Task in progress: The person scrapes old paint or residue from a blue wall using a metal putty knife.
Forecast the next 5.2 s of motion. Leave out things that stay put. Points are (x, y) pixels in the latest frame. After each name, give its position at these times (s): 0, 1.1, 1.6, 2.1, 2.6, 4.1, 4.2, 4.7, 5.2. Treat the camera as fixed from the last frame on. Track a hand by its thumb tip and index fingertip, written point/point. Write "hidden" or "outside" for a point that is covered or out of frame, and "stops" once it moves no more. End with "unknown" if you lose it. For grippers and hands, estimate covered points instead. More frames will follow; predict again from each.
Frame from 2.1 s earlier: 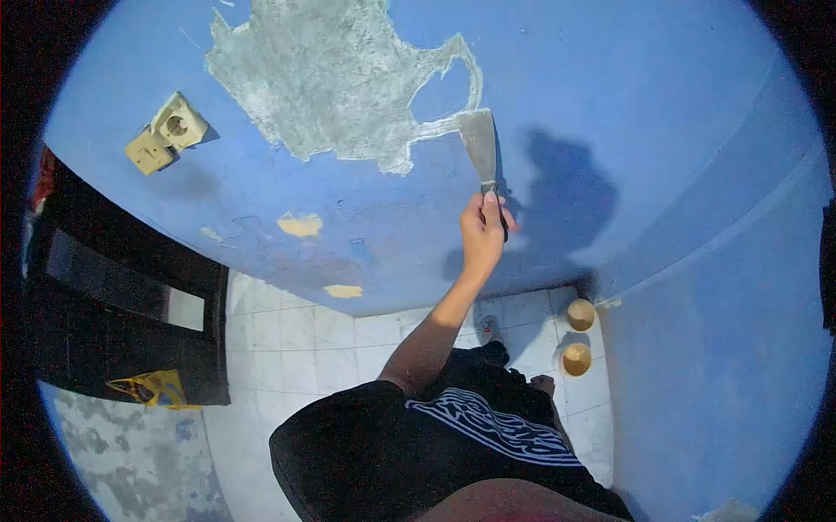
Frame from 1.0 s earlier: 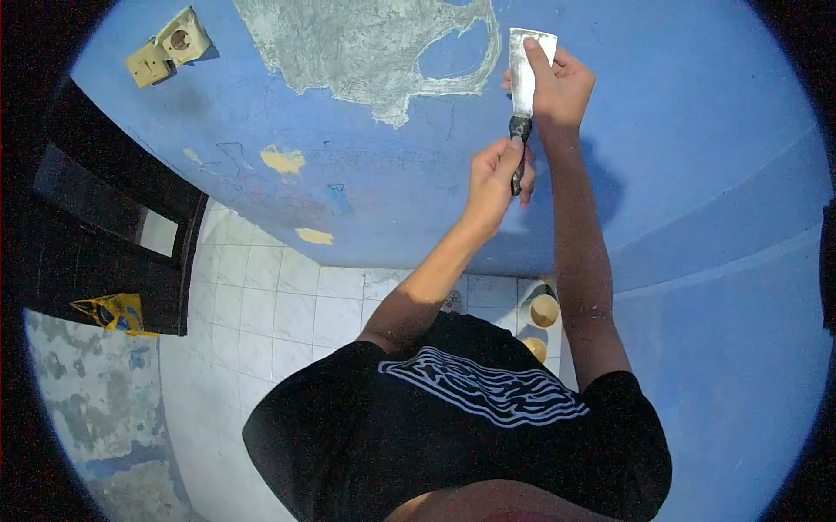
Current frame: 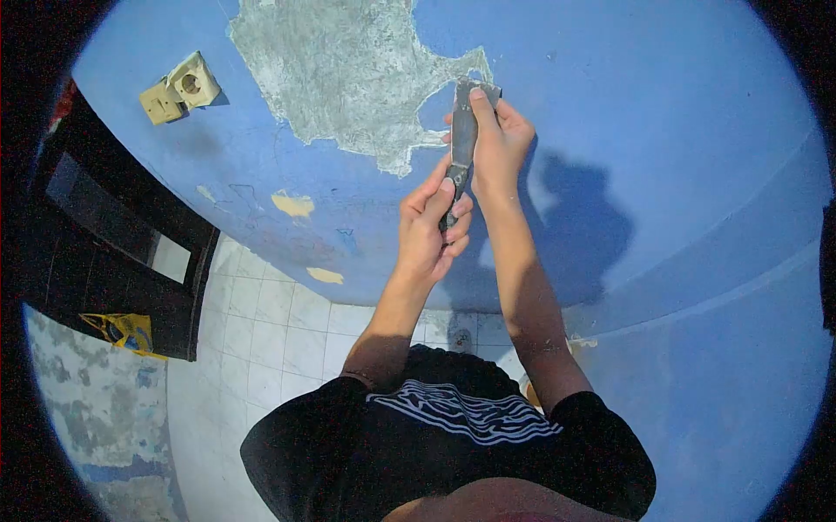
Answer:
metal putty knife with black handle: (461, 154) (460, 156) (451, 152) (459, 166) (448, 160) (438, 150) (441, 149) (444, 144) (450, 146)
left hand: (450, 181)/(454, 152) (448, 177)/(458, 153) (435, 173)/(445, 152) (448, 187)/(458, 163) (440, 181)/(445, 158) (422, 171)/(435, 151) (425, 169)/(438, 151) (428, 165)/(439, 145) (435, 168)/(442, 145)

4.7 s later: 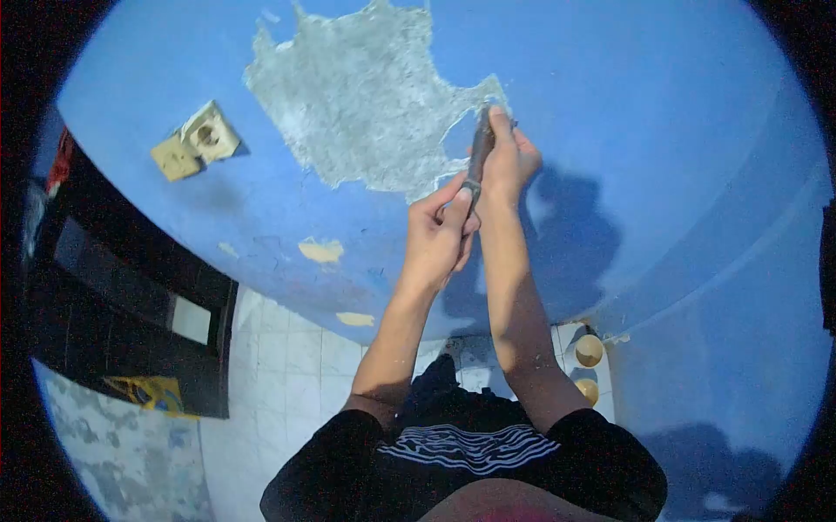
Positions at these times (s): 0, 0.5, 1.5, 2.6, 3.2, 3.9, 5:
metal putty knife with black handle: (475, 170) (481, 170) (482, 182) (469, 162) (456, 170) (441, 176) (452, 167)
left hand: (467, 190)/(470, 171) (474, 192)/(474, 171) (477, 212)/(475, 190) (452, 193)/(448, 179) (436, 201)/(434, 187) (435, 194)/(433, 179) (439, 189)/(435, 174)
right hand: (497, 108)/(487, 127) (499, 109)/(487, 127) (502, 119)/(496, 134) (508, 105)/(494, 120) (488, 154)/(486, 114) (476, 152)/(485, 115) (483, 149)/(495, 111)

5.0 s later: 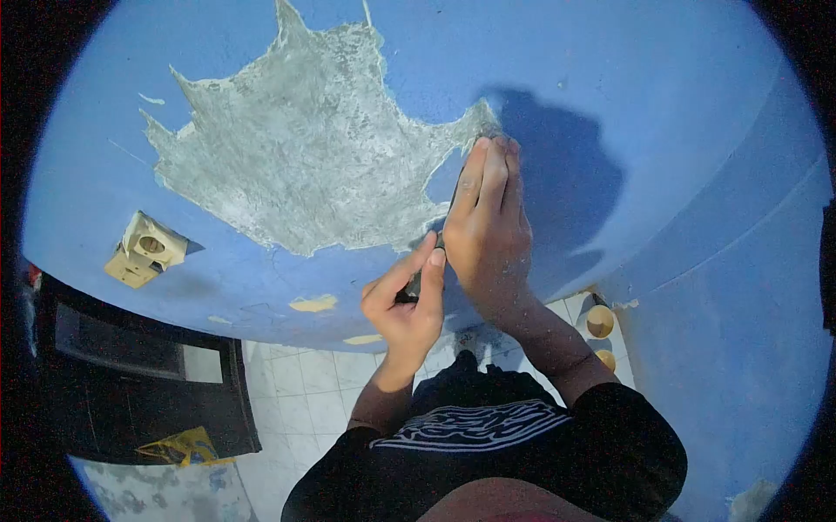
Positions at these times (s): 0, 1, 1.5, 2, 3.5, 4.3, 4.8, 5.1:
metal putty knife with black handle: (444, 230) (435, 232) (438, 234) (444, 225) (449, 217) (450, 214) (449, 224) (449, 222)
left hand: (433, 259)/(424, 240) (428, 262)/(423, 241) (424, 262)/(418, 240) (430, 256)/(425, 234) (437, 239)/(431, 220) stops
right hand: (478, 196)/(489, 149) (470, 204)/(483, 156) (469, 209)/(487, 160) (477, 199)/(496, 153) (483, 194)/(499, 144) (483, 195)/(504, 157) (488, 188)/(510, 149) (485, 189)/(508, 151)

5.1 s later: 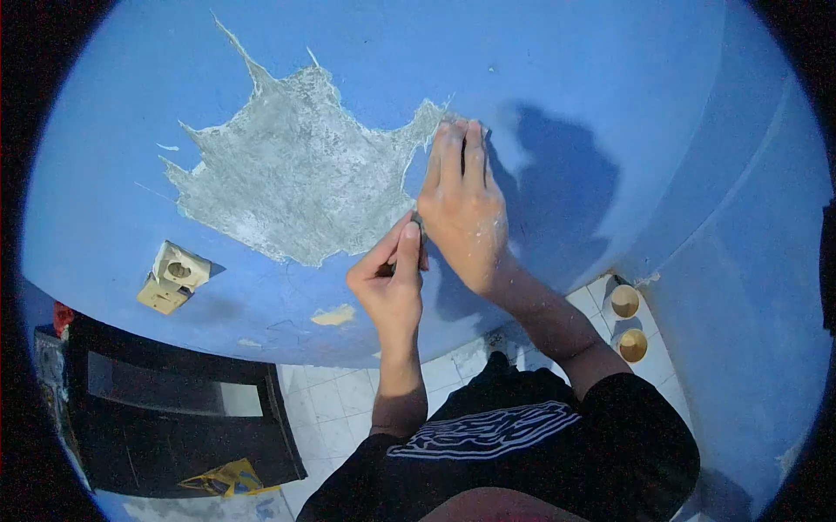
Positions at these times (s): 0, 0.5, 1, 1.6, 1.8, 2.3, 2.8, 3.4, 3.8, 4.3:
metal putty knife with black handle: (421, 209) (430, 190) (415, 215) (427, 209) (429, 197) (440, 192) (434, 206) (435, 213) (431, 205) (436, 190)
left hand: (413, 224)/(410, 212) (422, 211)/(418, 198) (409, 228)/(405, 215) (419, 222)/(418, 211) (416, 216)/(413, 204) (424, 211)/(424, 205) (421, 220)/(423, 212) (423, 232)/(423, 221) (421, 224)/(413, 211) (423, 217)/(414, 204)
right hand: (448, 175)/(459, 138) (457, 164)/(466, 127) (443, 177)/(453, 146) (450, 171)/(459, 139) (462, 160)/(464, 121) (466, 151)/(469, 119) (454, 168)/(459, 143) (454, 174)/(460, 145) (450, 164)/(455, 124) (456, 156)/(454, 109)

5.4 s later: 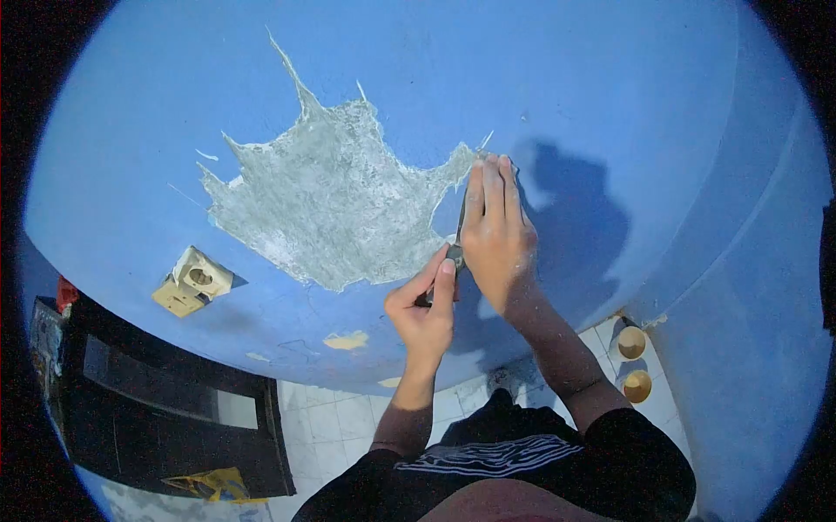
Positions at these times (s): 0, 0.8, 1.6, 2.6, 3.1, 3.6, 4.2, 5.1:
metal putty knife with black handle: (458, 240) (475, 227) (461, 253) (447, 260) (456, 248) (441, 251) (435, 282) (442, 282)
left hand: (448, 262)/(445, 244) (460, 254)/(456, 238) (452, 270)/(445, 254) (448, 282)/(443, 260) (454, 275)/(445, 251) (438, 292)/(429, 258) (433, 315)/(426, 286) (437, 312)/(432, 283)
right hand: (480, 206)/(487, 162) (491, 193)/(496, 152) (477, 208)/(478, 174) (465, 231)/(467, 187) (468, 222)/(469, 177) (453, 220)/(448, 178) (449, 240)/(451, 200) (455, 236)/(453, 199)

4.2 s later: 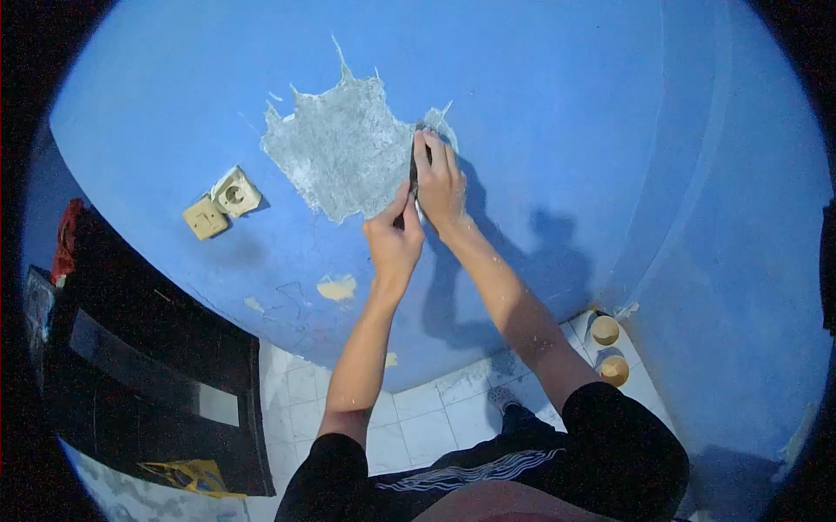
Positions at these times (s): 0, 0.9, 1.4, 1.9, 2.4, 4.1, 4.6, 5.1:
metal putty knife with black handle: (413, 181) (417, 180) (415, 166) (423, 161) (447, 145) (470, 342) (515, 294) (545, 206)
left hand: (411, 195)/(407, 180) (414, 189)/(411, 172) (414, 181)/(410, 168) (415, 178)/(413, 163) (441, 158)/(442, 143) (474, 360)/(476, 362) (510, 297)/(526, 301) (572, 220)/(568, 228)
right hand: (423, 162)/(424, 132) (427, 158)/(425, 133) (425, 148)/(422, 123) (431, 139)/(431, 116) (459, 133)/(460, 109) (564, 387)/(565, 384) (515, 270)/(504, 253) (514, 189)/(511, 178)

